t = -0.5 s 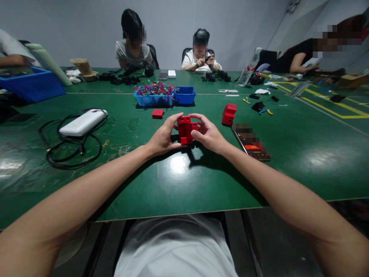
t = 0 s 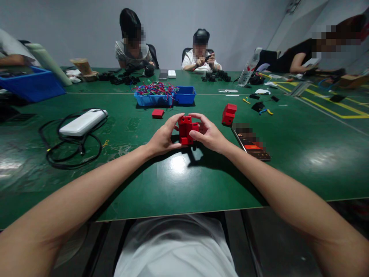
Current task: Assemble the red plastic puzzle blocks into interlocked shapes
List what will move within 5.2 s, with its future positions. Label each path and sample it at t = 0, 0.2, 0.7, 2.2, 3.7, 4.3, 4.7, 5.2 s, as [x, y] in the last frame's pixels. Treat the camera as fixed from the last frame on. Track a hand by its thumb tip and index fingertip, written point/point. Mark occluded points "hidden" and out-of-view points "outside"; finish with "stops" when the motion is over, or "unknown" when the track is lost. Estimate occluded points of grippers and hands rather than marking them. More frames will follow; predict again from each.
red rounded puzzle piece: [157, 113] [157, 113] [157, 113] [157, 113] [157, 113] [160, 114] [161, 115] [176, 123]
left hand: [187, 146]/[186, 114] [187, 145]/[186, 115] [187, 146]/[187, 115] [187, 146]/[187, 114] [186, 146]/[187, 115] [170, 127]/[168, 110] [168, 128]/[163, 115] [177, 133]/[179, 129]
right hand: [188, 133]/[188, 117] [189, 133]/[188, 117] [187, 134]/[188, 117] [189, 129]/[188, 117] [186, 149]/[185, 114] stops

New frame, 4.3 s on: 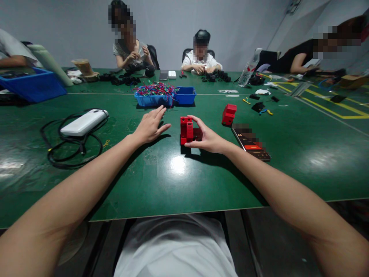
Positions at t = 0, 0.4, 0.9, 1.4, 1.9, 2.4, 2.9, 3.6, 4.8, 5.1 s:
red rounded puzzle piece: [160, 114] [161, 115] [176, 123] [183, 127] [193, 134] [193, 132] [196, 128] [198, 126] [195, 127] [195, 127]
left hand: [170, 126]/[168, 110] [168, 127]/[163, 115] [177, 132]/[179, 129] [180, 130]/[181, 115] [190, 149]/[186, 116] [185, 145]/[181, 117] stops
right hand: [187, 147]/[186, 117] [186, 147]/[185, 117] [185, 149]/[184, 117] [186, 149]/[184, 117] [186, 149]/[184, 117] [192, 141]/[187, 122] [192, 130]/[195, 122] [192, 131]/[194, 124] [191, 133]/[194, 127] [191, 133]/[194, 127]

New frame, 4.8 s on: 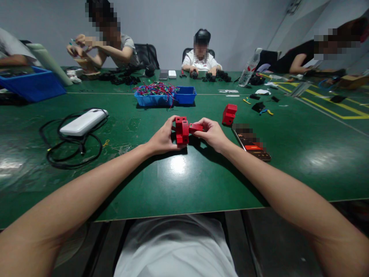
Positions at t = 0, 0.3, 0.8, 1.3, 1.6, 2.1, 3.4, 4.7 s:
right hand: [192, 134]/[195, 128] [192, 133]/[195, 128] [195, 132]/[199, 126] [196, 132]/[199, 126] [199, 133]/[201, 125] [198, 130]/[200, 122] [195, 126]/[199, 122] [191, 127]/[192, 124]

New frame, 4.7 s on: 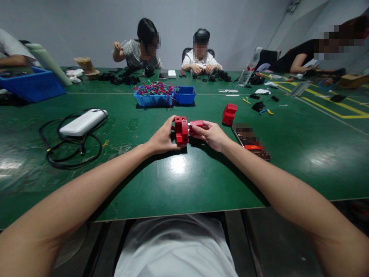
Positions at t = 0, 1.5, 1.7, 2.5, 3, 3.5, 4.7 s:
right hand: [191, 127]/[192, 124] [200, 123]/[194, 121] [201, 124]/[196, 122] [200, 121]/[198, 120] [192, 130]/[196, 122] [192, 130]/[197, 126] [191, 131]/[195, 125]

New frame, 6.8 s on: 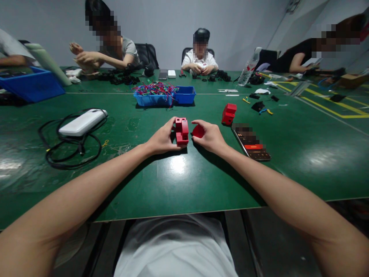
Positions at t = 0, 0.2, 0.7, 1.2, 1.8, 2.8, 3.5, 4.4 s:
red rounded puzzle piece: [198, 132] [198, 132] [198, 127] [197, 128] [196, 125] [182, 135] [184, 135] [184, 133]
right hand: [195, 137]/[190, 125] [194, 137]/[191, 122] [192, 129]/[193, 119] [192, 129]/[193, 120] [195, 133]/[196, 122] [182, 147]/[174, 135] [184, 141]/[177, 128] [185, 142]/[180, 122]

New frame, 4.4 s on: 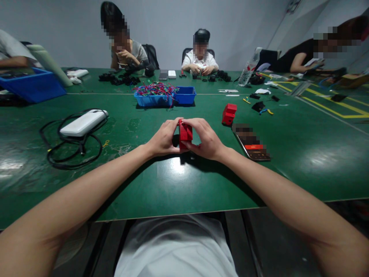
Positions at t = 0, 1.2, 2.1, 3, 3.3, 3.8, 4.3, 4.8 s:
left hand: [186, 149]/[187, 120] [187, 152]/[185, 117] [188, 151]/[187, 121] [187, 152]/[189, 125] [188, 150]/[190, 125] [186, 129]/[186, 122] [190, 130]/[187, 130] [191, 131]/[186, 134]
right hand: [185, 142]/[180, 123] [185, 142]/[183, 126] [185, 141]/[184, 125] [184, 139]/[184, 124] [186, 134]/[186, 119] [185, 135]/[187, 121] [186, 138]/[186, 122] [186, 139]/[184, 123]

